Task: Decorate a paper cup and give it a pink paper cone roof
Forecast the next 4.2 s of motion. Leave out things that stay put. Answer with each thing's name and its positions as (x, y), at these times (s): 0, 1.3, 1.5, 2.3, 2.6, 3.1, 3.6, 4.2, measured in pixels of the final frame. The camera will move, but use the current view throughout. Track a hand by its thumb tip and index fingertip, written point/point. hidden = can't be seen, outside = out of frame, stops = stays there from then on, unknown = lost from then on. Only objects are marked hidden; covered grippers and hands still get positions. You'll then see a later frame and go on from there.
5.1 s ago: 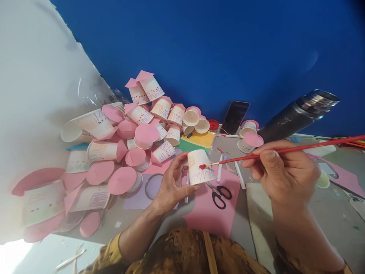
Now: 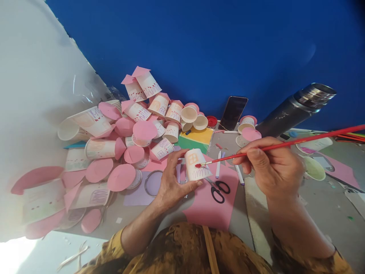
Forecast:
long red paintbrush: (274, 147) (274, 144) (278, 144) (276, 146) (274, 148) (262, 149) (265, 148) (268, 147)
right hand: (250, 146)/(244, 153) (252, 143)/(246, 151) (257, 142)/(249, 150) (253, 145)/(245, 153) (249, 148)/(242, 154) (239, 151)/(236, 157) (241, 150)/(237, 156) (244, 148)/(239, 155)

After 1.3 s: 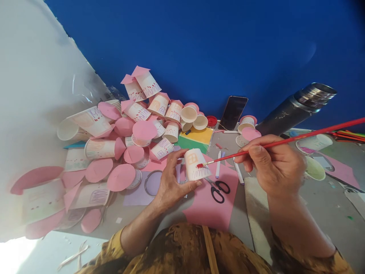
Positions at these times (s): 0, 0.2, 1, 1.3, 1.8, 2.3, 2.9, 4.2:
long red paintbrush: (274, 144) (278, 144) (276, 146) (274, 148) (262, 149) (265, 148) (268, 147) (262, 147)
right hand: (252, 143)/(245, 152) (257, 142)/(249, 150) (253, 146)/(245, 153) (249, 148)/(242, 155) (239, 151)/(236, 157) (241, 150)/(237, 156) (244, 148)/(239, 155) (240, 148)/(236, 154)

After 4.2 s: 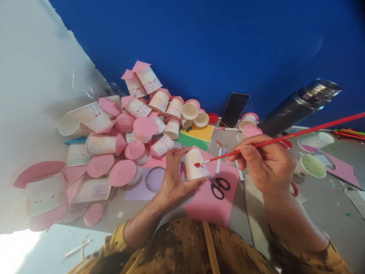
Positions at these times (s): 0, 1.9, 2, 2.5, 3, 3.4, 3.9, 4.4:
long red paintbrush: (264, 143) hidden (289, 142) (278, 153) (277, 154) (275, 156) (278, 153) (280, 153)

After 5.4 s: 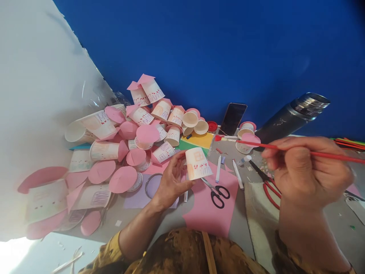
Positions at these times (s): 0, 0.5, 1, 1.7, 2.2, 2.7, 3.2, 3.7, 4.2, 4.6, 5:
decorated white paper cup: (197, 164) (195, 167) (207, 167) (190, 161) (172, 167) (178, 167) (179, 170) stops
long red paintbrush: (294, 151) (242, 182) (230, 184) (266, 167) (252, 164) (319, 178) (283, 187) (274, 187) stops
left hand: (198, 182)/(188, 153) (190, 188)/(193, 154) (198, 187)/(187, 147) (193, 182)/(181, 146) (170, 189)/(181, 150) (178, 187)/(186, 153) (178, 192)/(188, 157) (181, 193)/(193, 159) (182, 193)/(193, 156) (181, 192)/(189, 158) (180, 190)/(189, 158)
right hand: (288, 146)/(274, 148) (212, 193)/(213, 145) (212, 177)/(205, 154) (256, 153)/(252, 136) (247, 152)/(238, 137) (301, 169)/(287, 171) (266, 184)/(257, 185) (253, 185)/(245, 188) stops

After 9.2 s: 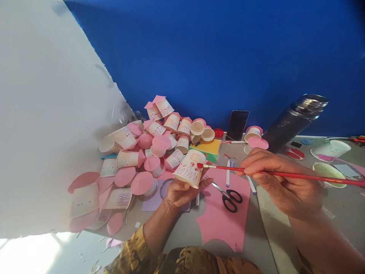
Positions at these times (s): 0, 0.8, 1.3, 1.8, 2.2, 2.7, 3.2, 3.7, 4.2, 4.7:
decorated white paper cup: (190, 168) (192, 169) (191, 169) (187, 164) (191, 160) (173, 162) (176, 158) (188, 162) (204, 169) (199, 164)
long red paintbrush: (271, 174) (272, 174) (279, 172) (261, 166) (252, 164) (250, 133) (228, 104) (200, 116) stops
left hand: (191, 187)/(197, 163) (193, 188)/(199, 163) (191, 187)/(198, 159) (183, 178)/(195, 163) (195, 173)/(179, 150) (168, 176)/(177, 153) (170, 158)/(182, 159) (179, 168)/(184, 154) (202, 180)/(198, 161) (201, 176)/(186, 159)

